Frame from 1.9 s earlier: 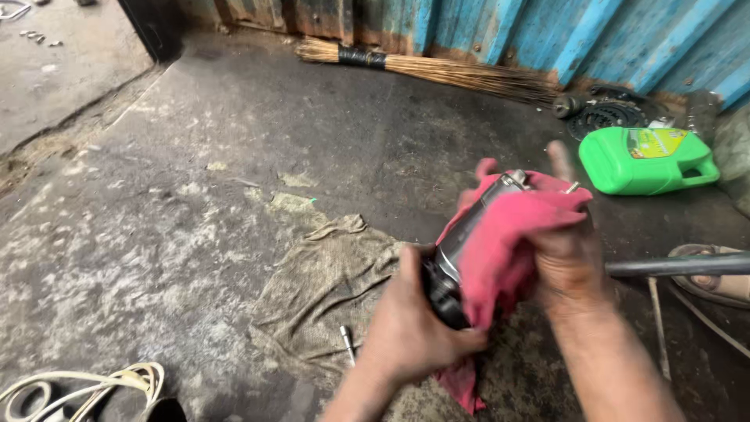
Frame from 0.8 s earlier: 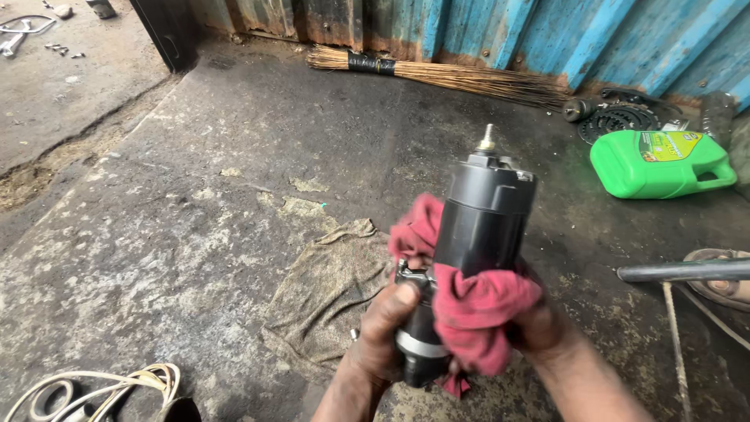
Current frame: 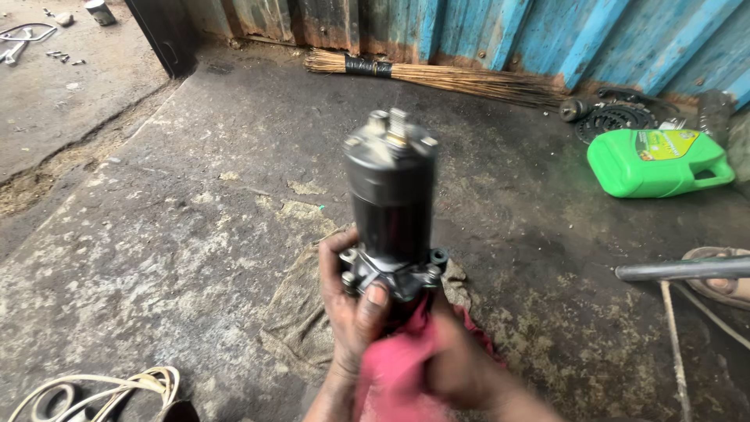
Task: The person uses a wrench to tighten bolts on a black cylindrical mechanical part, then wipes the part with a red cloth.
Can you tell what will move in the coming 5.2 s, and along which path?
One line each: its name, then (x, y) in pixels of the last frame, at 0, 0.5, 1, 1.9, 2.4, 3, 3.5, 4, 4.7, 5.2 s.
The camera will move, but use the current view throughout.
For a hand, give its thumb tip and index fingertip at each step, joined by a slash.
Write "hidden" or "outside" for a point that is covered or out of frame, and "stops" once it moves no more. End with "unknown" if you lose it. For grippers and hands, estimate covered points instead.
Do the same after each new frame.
black cylindrical starter motor: (393, 229) (362, 272) (373, 309) (313, 272) (310, 274) (375, 310) (379, 288) (384, 276) (318, 257) (323, 260)
red cloth: (404, 363) (455, 256) (438, 401) (432, 355) (397, 318) (432, 400) (421, 396) (435, 385) (393, 354) (406, 367)
left hand: (373, 286)/(361, 237) (358, 273)/(365, 220) (346, 300)/(384, 249) (253, 263)/(292, 221) (258, 265)/(291, 234) (327, 289)/(380, 250) (357, 251)/(367, 244) (363, 274)/(395, 238) (310, 253)/(320, 225) (308, 259)/(324, 226)
right hand: (393, 344)/(379, 278) (391, 345)/(419, 251) (432, 380)/(385, 327) (492, 341)/(426, 291) (366, 374)/(376, 272) (437, 365)/(383, 337) (401, 362)/(410, 255) (435, 363)/(439, 240) (383, 307)/(397, 260) (427, 274)/(419, 257)

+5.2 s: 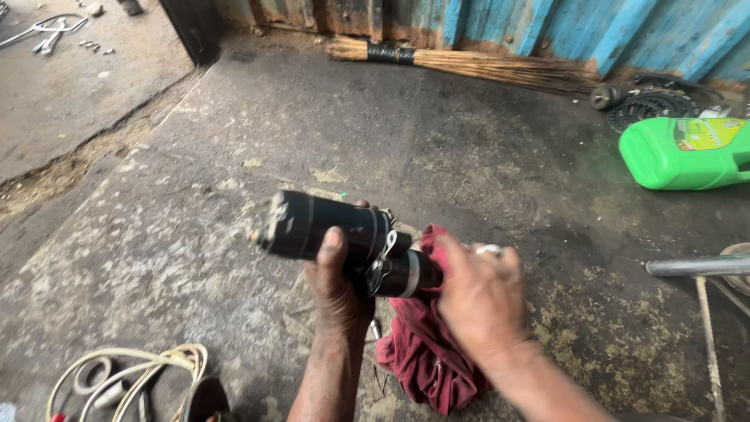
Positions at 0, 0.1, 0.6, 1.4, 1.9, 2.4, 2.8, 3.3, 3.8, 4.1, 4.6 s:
black cylindrical starter motor: (346, 237) (338, 234) (326, 231) (329, 231) (380, 276) (370, 236) (389, 257) (387, 276) (330, 249) (343, 258) (339, 261)
red cloth: (424, 346) (441, 338) (404, 315) (409, 322) (428, 379) (404, 365) (410, 377) (444, 364) (516, 292) (470, 296) (443, 315)
left hand: (331, 234)/(347, 204) (314, 237)/(352, 202) (312, 235)/(350, 198) (311, 237)/(353, 199) (343, 280)/(404, 224) (362, 237)/(384, 207) (376, 264)/(416, 213) (350, 245)/(409, 228) (277, 230)/(324, 196) (287, 242)/(346, 204) (279, 251)/(337, 210)
right hand: (448, 255)/(440, 238) (470, 252)/(470, 227) (399, 300)/(441, 217) (429, 348)/(446, 231) (446, 373)/(392, 349) (396, 314)/(431, 264) (426, 351)/(397, 318) (465, 328)/(448, 309) (603, 199)/(590, 223) (456, 306)/(449, 268) (430, 337)/(437, 269)

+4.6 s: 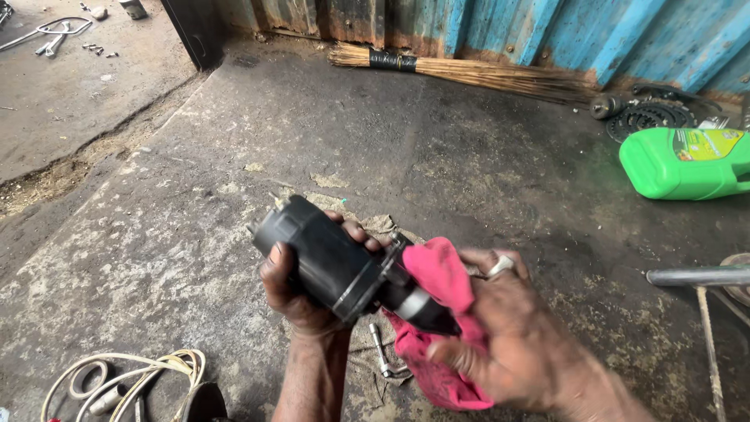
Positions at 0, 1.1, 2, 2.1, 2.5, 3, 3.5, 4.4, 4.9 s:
black cylindrical starter motor: (340, 267) (345, 266) (365, 256) (369, 258) (369, 261) (379, 253) (371, 259) (341, 263) (367, 286)
red cloth: (443, 322) (414, 289) (442, 328) (440, 327) (437, 334) (421, 329) (411, 304) (437, 289) (436, 345)
left hand: (281, 256)/(339, 216) (276, 249)/(339, 216) (326, 235)/(367, 216) (335, 237)/(375, 222) (344, 239)/(378, 229) (380, 240)/(388, 229) (372, 246)/(375, 235) (282, 259)/(342, 212) (322, 273)/(375, 228)
right hand: (429, 344)/(437, 276) (409, 351)/(395, 246) (456, 283)/(445, 267) (448, 273)/(434, 256) (439, 285)/(423, 263) (432, 275)/(436, 284) (423, 317)/(434, 270) (404, 361)/(435, 245) (401, 356)/(410, 308)

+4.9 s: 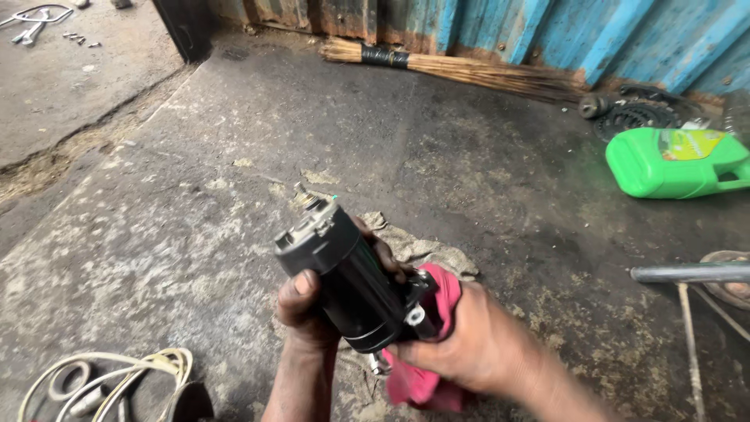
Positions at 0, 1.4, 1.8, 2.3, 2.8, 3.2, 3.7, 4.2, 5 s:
black cylindrical starter motor: (357, 287) (359, 277) (322, 268) (323, 270) (324, 272) (320, 268) (363, 270) (376, 281) (343, 307)
red cloth: (428, 346) (427, 333) (458, 301) (418, 303) (412, 310) (479, 329) (428, 337) (402, 387) (457, 364)
left hand: (310, 275)/(365, 227) (346, 269)/(355, 223) (263, 253)/(295, 199) (272, 252)/(309, 207) (273, 253)/(315, 206) (269, 249)/(301, 203) (342, 266)/(366, 217) (360, 269)/(380, 224) (266, 275)/(327, 216)
right hand: (392, 357)/(401, 309) (402, 385)/(416, 268) (488, 331)/(453, 258) (415, 333)/(401, 311) (413, 336)/(425, 259) (536, 346)/(491, 284) (392, 372)/(395, 311) (399, 384)/(390, 342) (442, 376)/(414, 333)

